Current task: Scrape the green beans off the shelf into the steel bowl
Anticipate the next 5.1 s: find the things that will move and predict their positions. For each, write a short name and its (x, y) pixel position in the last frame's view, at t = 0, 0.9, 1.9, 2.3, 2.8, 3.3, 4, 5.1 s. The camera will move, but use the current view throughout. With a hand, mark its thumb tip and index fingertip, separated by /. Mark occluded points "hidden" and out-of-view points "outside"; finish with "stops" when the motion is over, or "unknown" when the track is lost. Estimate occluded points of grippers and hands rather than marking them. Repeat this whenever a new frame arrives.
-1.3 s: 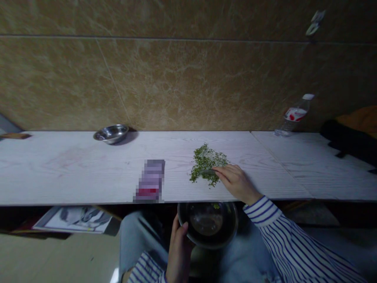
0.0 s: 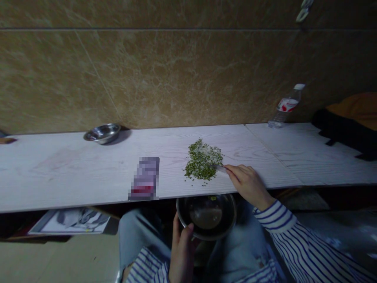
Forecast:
large steel bowl: (206, 215) (211, 217) (214, 218) (211, 217) (210, 217) stops
small knife: (221, 167) (229, 173) (231, 179) (227, 179) (222, 181) (222, 184) (217, 182) (209, 188)
left hand: (190, 221)/(180, 206) (195, 226)/(185, 210) (197, 227)/(187, 210) (194, 227)/(184, 210) stops
right hand: (228, 172)/(223, 167) (238, 178)/(232, 172) (241, 186)/(233, 180) (237, 186)/(230, 180) (232, 185)/(225, 180) (232, 189)/(225, 183) (228, 188)/(221, 182) (219, 192)/(211, 187)

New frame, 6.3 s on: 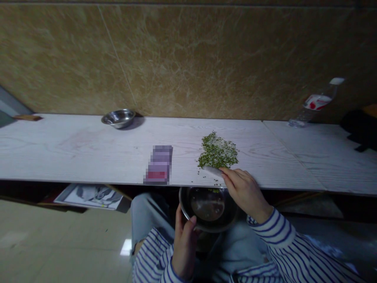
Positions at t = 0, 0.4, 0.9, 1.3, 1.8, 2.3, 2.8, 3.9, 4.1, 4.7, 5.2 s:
large steel bowl: (209, 206) (207, 206) (207, 206) (207, 206) (200, 205) (210, 207) (220, 208) stops
small knife: (216, 171) (212, 172) (212, 173) (209, 172) (200, 176) (211, 174) (220, 181) (234, 174) (234, 177) (233, 180) (231, 183)
left hand: (192, 214)/(185, 199) (190, 214)/(182, 199) (191, 213)/(183, 198) (191, 212)/(183, 198) (183, 213)/(175, 197) (191, 213)/(185, 197) (203, 212)/(195, 197) stops
right hand: (224, 176)/(218, 170) (221, 176)/(216, 170) (221, 177)/(215, 171) (217, 178)/(212, 172) (208, 177)/(203, 175) (221, 180)/(215, 176) (232, 186)/(224, 180) (243, 180)/(235, 174) (245, 182)/(237, 177) (245, 187)/(237, 180) (243, 189)/(235, 183)

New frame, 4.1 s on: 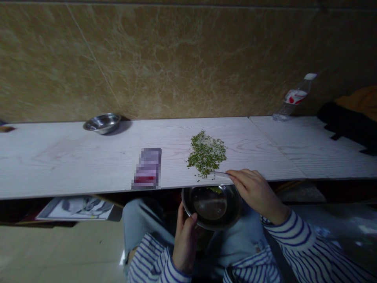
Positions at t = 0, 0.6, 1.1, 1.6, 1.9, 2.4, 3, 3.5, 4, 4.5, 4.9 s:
small knife: (223, 174) (222, 178) (220, 180) (219, 177) (219, 177) (218, 176) (217, 178) (218, 173) (216, 174) (217, 175) (215, 178)
right hand: (233, 178)/(226, 174) (233, 182)/(226, 177) (231, 185)/(224, 180) (229, 182)/(222, 177) (230, 181)/(222, 177) (228, 181)/(221, 176) (228, 183)/(220, 178) (227, 177)/(221, 173) (226, 180)/(219, 175) (227, 180)/(220, 175) (225, 182)/(218, 177)

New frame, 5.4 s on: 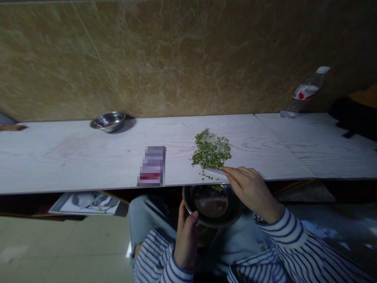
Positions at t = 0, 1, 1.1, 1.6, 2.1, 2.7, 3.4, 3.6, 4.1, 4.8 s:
small knife: (217, 171) (215, 181) (217, 174) (218, 165) (222, 153) (222, 164) (233, 172) (233, 174) (229, 177) (222, 174)
right hand: (227, 175)/(220, 170) (226, 182)/(218, 180) (228, 181)/(220, 177) (229, 171)/(221, 167) (229, 157)/(222, 154) (231, 170)/(223, 166) (245, 177)/(236, 173) (244, 179)/(236, 174) (240, 182)/(232, 177) (233, 179)/(225, 173)

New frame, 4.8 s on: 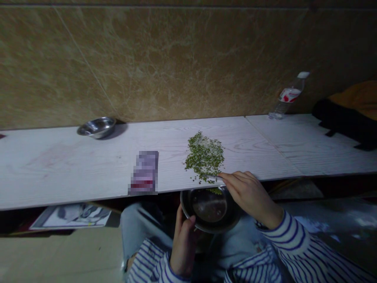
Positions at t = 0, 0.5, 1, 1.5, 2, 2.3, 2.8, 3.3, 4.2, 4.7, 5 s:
large steel bowl: (211, 208) (210, 207) (210, 207) (209, 207) (205, 207) (204, 207) (206, 208) (197, 208) (184, 212) (192, 212) (197, 212)
small knife: (215, 178) (215, 179) (213, 178) (212, 176) (206, 176) (202, 177) (206, 180) (197, 173) (181, 189) (205, 182) (215, 177)
left hand: (193, 213)/(186, 197) (193, 213)/(186, 196) (192, 213)/(186, 197) (191, 213)/(186, 197) (187, 214)/(181, 198) (185, 214)/(179, 198) (188, 216)/(182, 199) (179, 216)/(173, 200) (166, 225)/(160, 205) unknown
right hand: (225, 182)/(218, 176) (228, 186)/(219, 180) (224, 185)/(216, 179) (221, 180)/(215, 175) (216, 180)/(209, 175) (212, 180)/(205, 175) (218, 185)/(210, 180) (206, 179)/(201, 173) (192, 188)/(186, 186) (216, 185)/(207, 179) (225, 180)/(218, 175)

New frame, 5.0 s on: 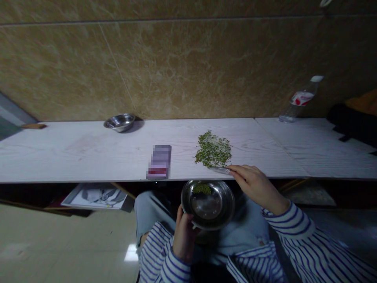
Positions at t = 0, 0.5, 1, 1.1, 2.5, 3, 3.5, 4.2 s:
large steel bowl: (204, 201) (211, 202) (213, 201) (214, 202) (217, 202) stops
small knife: (223, 170) (224, 165) (222, 168) (222, 167) (233, 173) (230, 168) (228, 169) (230, 171)
right hand: (232, 173)/(225, 168) (232, 169)/(227, 165) (231, 171)/(225, 166) (232, 172)/(225, 166) (244, 176)/(236, 172) (240, 172)/(232, 168) (239, 173)/(230, 169) (241, 175)/(232, 171)

